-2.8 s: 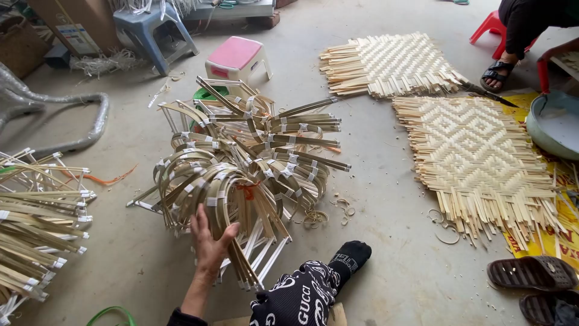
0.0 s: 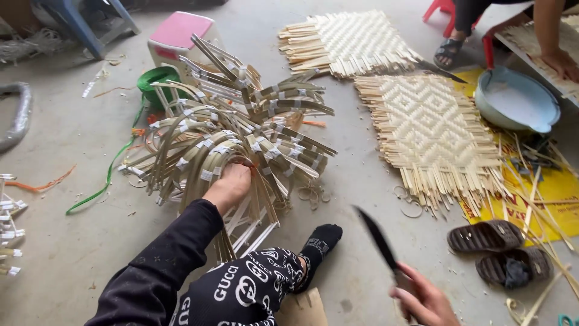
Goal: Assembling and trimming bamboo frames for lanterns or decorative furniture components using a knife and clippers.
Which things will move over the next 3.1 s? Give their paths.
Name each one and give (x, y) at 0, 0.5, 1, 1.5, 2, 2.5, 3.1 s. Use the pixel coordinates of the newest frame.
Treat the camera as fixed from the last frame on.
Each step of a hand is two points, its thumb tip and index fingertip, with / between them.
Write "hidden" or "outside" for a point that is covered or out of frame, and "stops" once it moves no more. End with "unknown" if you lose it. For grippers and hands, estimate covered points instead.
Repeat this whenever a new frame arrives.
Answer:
long knife with wooden handle: (391, 258) (277, 191) (279, 194) (276, 189) (276, 192) (279, 190) (283, 203)
left hand: (244, 173)/(244, 178) (244, 180)/(246, 176) (247, 181)/(248, 170) (249, 180)/(250, 182) (243, 180)/(243, 182) (249, 180)/(247, 184) (256, 191)/(252, 192)
right hand: (401, 294)/(399, 266) (280, 213)/(276, 180) (283, 218)/(278, 186) (288, 213)/(281, 186) (297, 222)/(287, 193) (289, 222)/(284, 194) (296, 233)/(293, 204)

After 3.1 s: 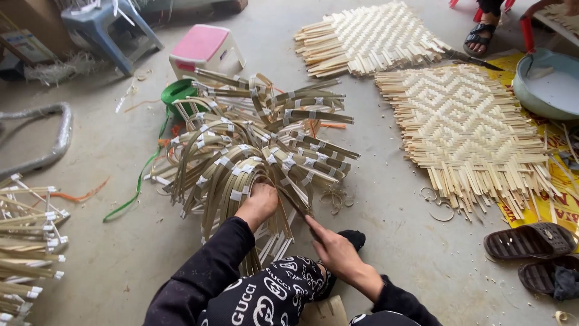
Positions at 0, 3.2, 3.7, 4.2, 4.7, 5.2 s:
long knife with wooden handle: (301, 211) outside stops
bundle of bamboo frames: (249, 170) hidden hidden hidden (265, 165) (265, 165)
right hand: (315, 243)/(310, 214) outside outside outside outside outside

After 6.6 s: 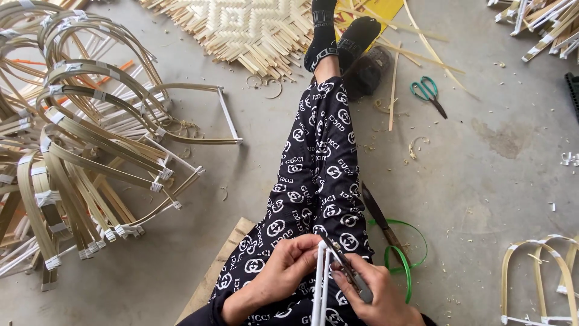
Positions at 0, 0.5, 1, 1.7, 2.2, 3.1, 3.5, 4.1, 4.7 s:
red-handled pruning shears: (346, 265) (344, 267) (338, 261) (337, 249) (359, 216) (406, 235) (417, 235) (372, 239) (332, 261)
U-shaped bamboo frame: (321, 281) (318, 292) (317, 286) (314, 276) (278, 234) (303, 274) (312, 283) (308, 282) (306, 284)
left hand: (322, 251)/(333, 253) (316, 254)/(328, 252) (311, 250)/(322, 241) (310, 244)/(322, 241) (242, 218)/(236, 181) (305, 232)/(318, 225) (307, 237)/(318, 232) (306, 242)/(317, 240) (304, 251)/(316, 244)
right hand: (338, 280)/(339, 270) (342, 276)/(340, 264) (341, 276)/(344, 233) (343, 256)/(338, 233) (332, 232)/(327, 214) (377, 230)/(392, 203) (383, 234)/(395, 207) (360, 251)/(363, 217) (339, 276)/(332, 231)

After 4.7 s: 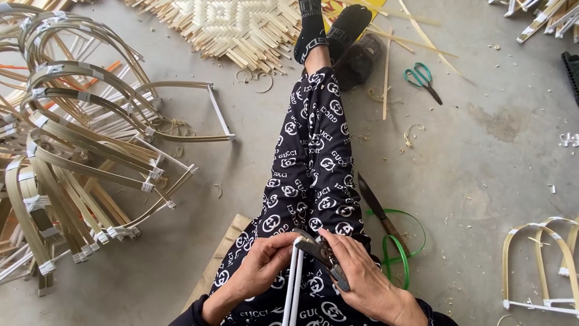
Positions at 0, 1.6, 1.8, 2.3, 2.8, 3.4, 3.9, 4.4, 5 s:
red-handled pruning shears: (326, 256) (310, 247) stops
U-shaped bamboo frame: (294, 281) (344, 213) (345, 216) (466, 202) (485, 219) (532, 265) stops
U-shaped bamboo frame: (187, 110) (187, 110) (187, 110) (187, 110) (193, 131) (311, 192) (302, 217) (350, 212) (355, 199)
left hand: (296, 247)/(308, 240) (310, 284)/(320, 275) (310, 291)/(320, 281) (248, 201)/(246, 185) (201, 155)/(207, 149) (243, 248)/(264, 240) (234, 195)/(239, 164) (276, 273)/(274, 237) (306, 283)/(290, 256)
right hand: (333, 271)/(324, 226) (344, 222)/(340, 224) (344, 224)/(339, 223) (453, 235)/(450, 228) (440, 236)/(437, 228) (342, 201)/(337, 177) (346, 278)/(348, 255) (361, 214)/(360, 192) (342, 208)/(338, 198)

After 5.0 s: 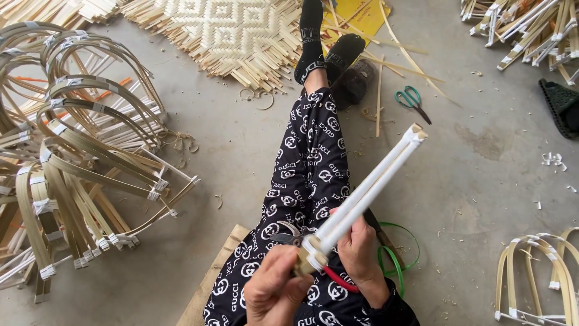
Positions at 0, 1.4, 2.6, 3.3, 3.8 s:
U-shaped bamboo frame: (353, 208) (271, 229) (310, 221) (283, 217) (248, 259)
left hand: (309, 285)/(294, 257) (241, 182)/(239, 166) (319, 283)/(299, 235) (276, 254)/(267, 214) (237, 212)/(237, 186)
right hand: (341, 217)/(337, 209) (282, 293)/(270, 249) (322, 215)/(320, 204) (376, 190)/(391, 168) (321, 269)/(314, 224)

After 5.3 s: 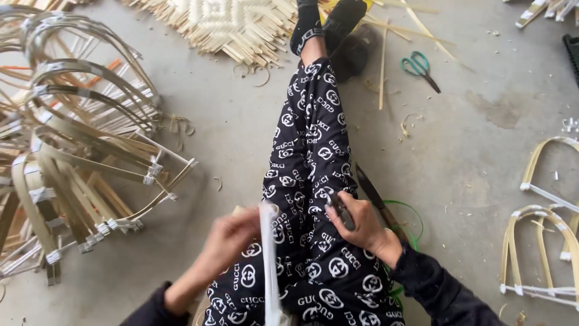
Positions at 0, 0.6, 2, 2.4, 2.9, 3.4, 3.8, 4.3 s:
red-handled pruning shears: (340, 210) (343, 204) (326, 217) (309, 229) (298, 237) stops
U-shaped bamboo frame: (269, 263) (306, 254) hidden hidden (536, 221) (536, 221) hidden hidden
U-shaped bamboo frame: hidden (98, 150) (47, 165) outside (303, 188) (307, 186) (263, 203) (245, 232)
left hand: (257, 227)/(269, 210) (302, 234)/(306, 208) (108, 172)/(126, 162) (128, 187)/(99, 154) (273, 253)/(270, 212) (259, 232)/(250, 191) (221, 172)/(222, 150) (235, 166)/(238, 147)
right hand: (328, 218)/(334, 214) (323, 222)/(316, 204) (429, 212)/(429, 199) (318, 237)/(316, 210) (325, 196)/(322, 183) (329, 196)/(335, 184) (306, 270)/(318, 247) (287, 291)/(283, 287)

